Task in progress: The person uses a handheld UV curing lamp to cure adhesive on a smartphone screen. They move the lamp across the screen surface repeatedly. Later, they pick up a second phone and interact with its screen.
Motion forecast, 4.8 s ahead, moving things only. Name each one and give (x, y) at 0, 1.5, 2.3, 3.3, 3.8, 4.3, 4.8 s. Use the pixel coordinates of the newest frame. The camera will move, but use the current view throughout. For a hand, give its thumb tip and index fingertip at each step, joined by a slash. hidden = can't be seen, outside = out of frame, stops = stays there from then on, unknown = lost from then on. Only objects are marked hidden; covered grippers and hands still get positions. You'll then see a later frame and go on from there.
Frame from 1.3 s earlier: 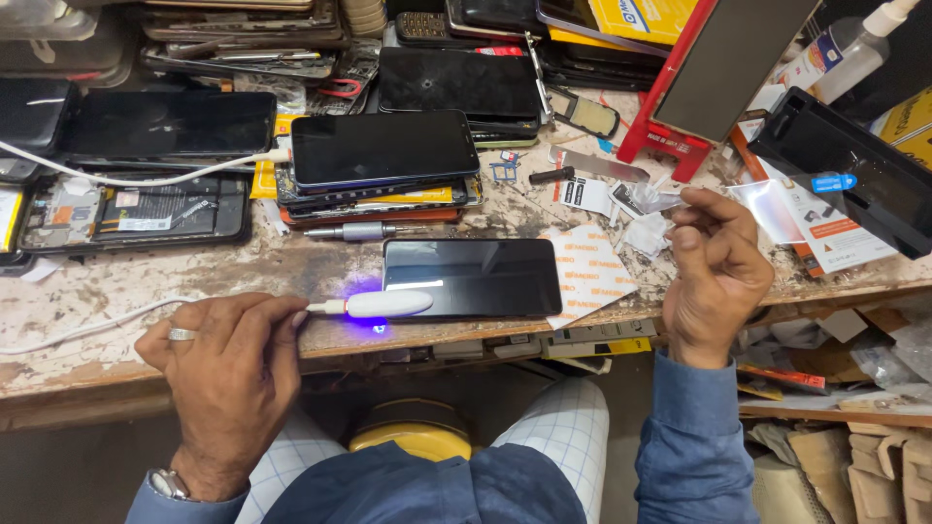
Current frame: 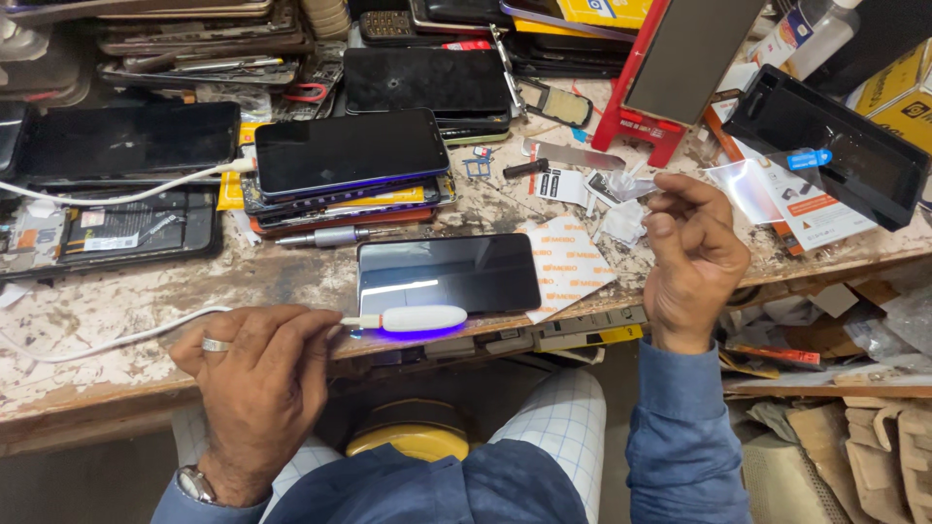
white UV curing lamp with USB cable: (422, 317) (535, 310) (558, 294) (563, 242) (562, 225) (524, 224) (477, 234)
left hand: (327, 337)/(330, 319) (441, 318)/(454, 302) (470, 303)/(481, 283) (482, 258)/(487, 238) (476, 240)/(487, 216) (438, 242)/(448, 219) (389, 255)/(399, 235)
right hand: (650, 219)/(672, 258) (678, 223)/(699, 262) (685, 223)/(709, 262) (699, 216)/(717, 256) (707, 214)/(727, 254) (699, 214)/(723, 255) (681, 224)/(704, 265)

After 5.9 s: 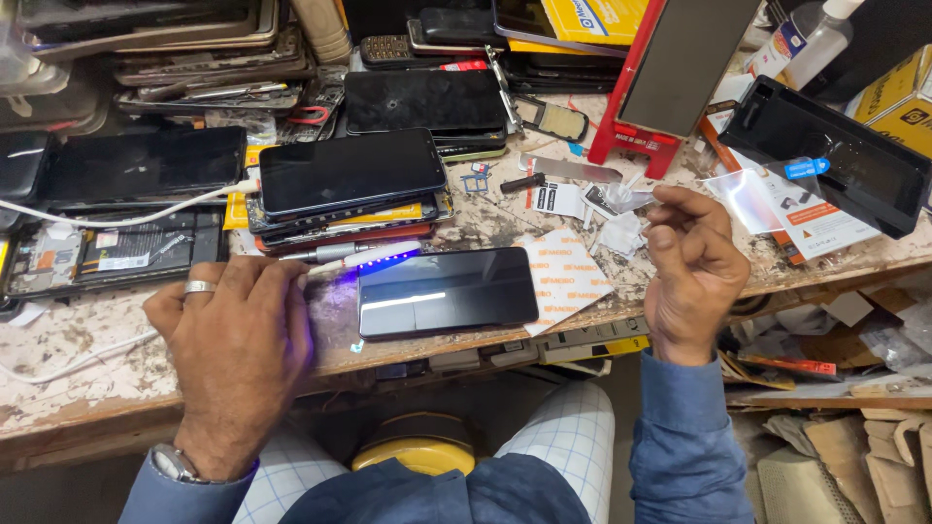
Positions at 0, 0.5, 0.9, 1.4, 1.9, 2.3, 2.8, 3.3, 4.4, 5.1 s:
white UV curing lamp with USB cable: (380, 253) (365, 260) (359, 269) (360, 275) (361, 280) (366, 296) (378, 319) (394, 322) (452, 320) (487, 316)
left hand: (294, 291)/(295, 273) (286, 302)/(280, 286) (280, 311)/(272, 300) (279, 319)/(275, 305) (283, 325)/(277, 312) (283, 336)/(278, 323) (291, 352)/(286, 338) (307, 351)/(304, 337) (364, 343)/(366, 326) (399, 333)/(402, 318)

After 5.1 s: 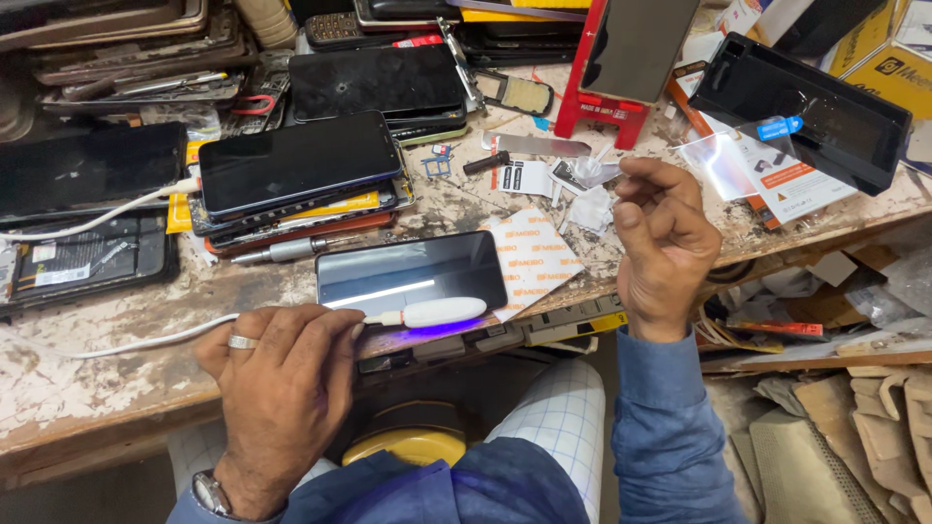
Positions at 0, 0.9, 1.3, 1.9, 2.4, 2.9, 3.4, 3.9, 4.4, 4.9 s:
white UV curing lamp with USB cable: (443, 311) (479, 297) (480, 286) (477, 261) (473, 241) (464, 232) (432, 235) (404, 239) (372, 244) (339, 251)
left hand: (351, 335)/(352, 319) (386, 320)/(391, 301) (386, 308)/(394, 286) (392, 282)/(394, 263) (384, 261)/(390, 240) (377, 252)/(385, 232) (342, 261)/(347, 242) (313, 268)/(316, 249) (283, 279)/(281, 265) (248, 294)/(246, 276)

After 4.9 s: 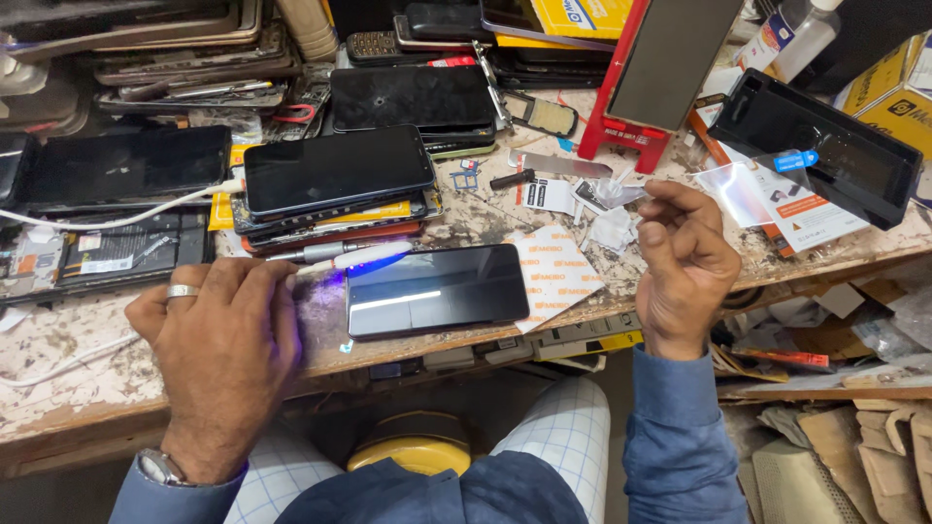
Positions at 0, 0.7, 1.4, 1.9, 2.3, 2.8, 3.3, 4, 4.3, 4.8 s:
white UV curing lamp with USB cable: (371, 255) (345, 265) (349, 290) (352, 308) (353, 316) (360, 327) (381, 326) (425, 322) (444, 319) (470, 315)
left hand: (283, 291)/(282, 273) (258, 307)/(251, 298) (259, 327)/(255, 313) (262, 337)/(259, 324) (263, 345)/(258, 331) (266, 351)/(265, 337) (289, 351)/(288, 337) (332, 344)/(336, 327) (351, 342)/(356, 324) (379, 335)/(384, 316)

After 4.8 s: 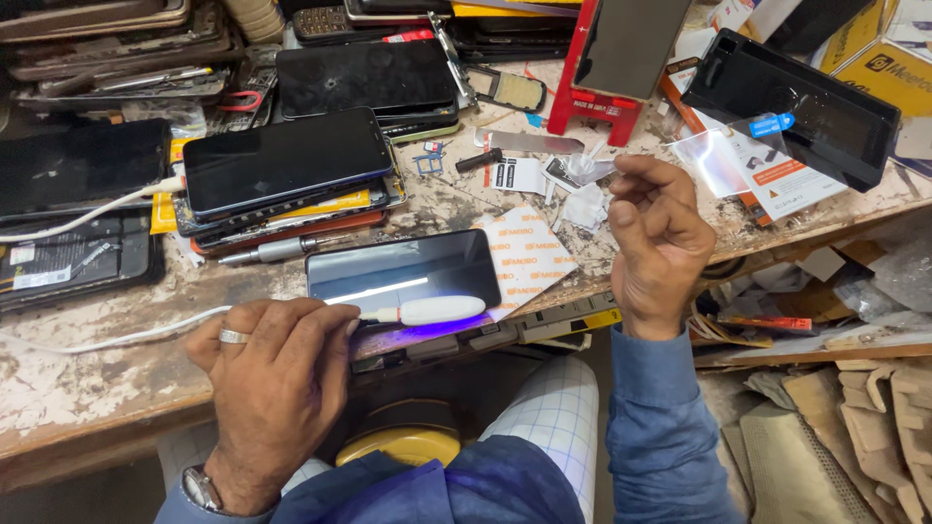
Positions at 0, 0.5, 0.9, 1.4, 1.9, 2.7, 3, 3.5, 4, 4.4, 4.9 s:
white UV curing lamp with USB cable: (441, 309) (467, 303) (470, 289) (465, 271) (463, 252) (444, 232) (434, 233) (430, 248) (438, 277) (443, 293) (429, 307)
left hand: (347, 335)/(349, 316) (372, 320)/(379, 301) (378, 309)/(383, 286) (378, 290)/(381, 270) (378, 270)/(378, 253) (360, 251)/(358, 233) (348, 254)/(348, 234) (341, 271)/(340, 255) (348, 301)/(350, 283) (350, 321)/(352, 302) (337, 337)/(337, 317)

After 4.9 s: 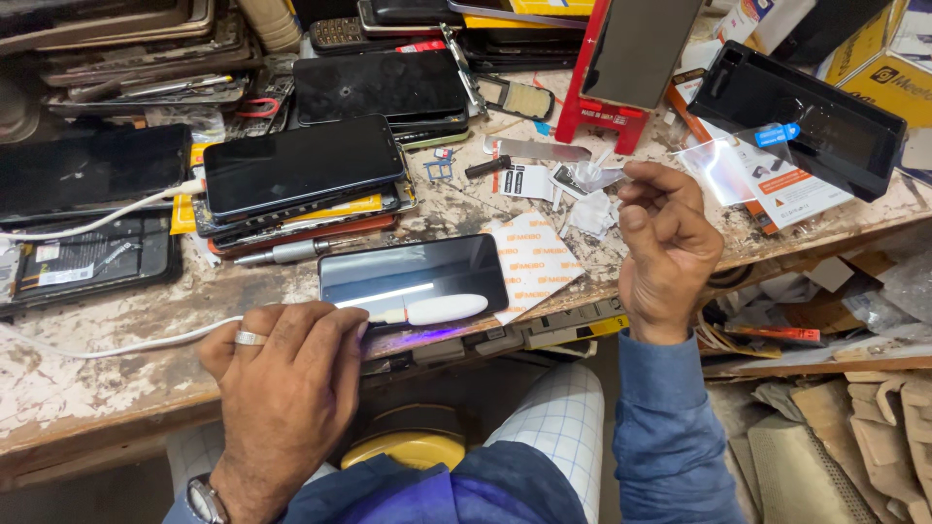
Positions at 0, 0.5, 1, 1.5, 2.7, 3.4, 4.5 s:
white UV curing lamp with USB cable: (446, 309) (423, 299) (406, 283) (392, 262) (338, 251) (337, 277) (352, 317)
left hand: (356, 337)/(356, 317) (330, 332)/(333, 311) (318, 314)/(317, 297) (308, 291)/(304, 275) (250, 287)/(245, 274) (251, 317)/(242, 303) (262, 343)/(256, 324)

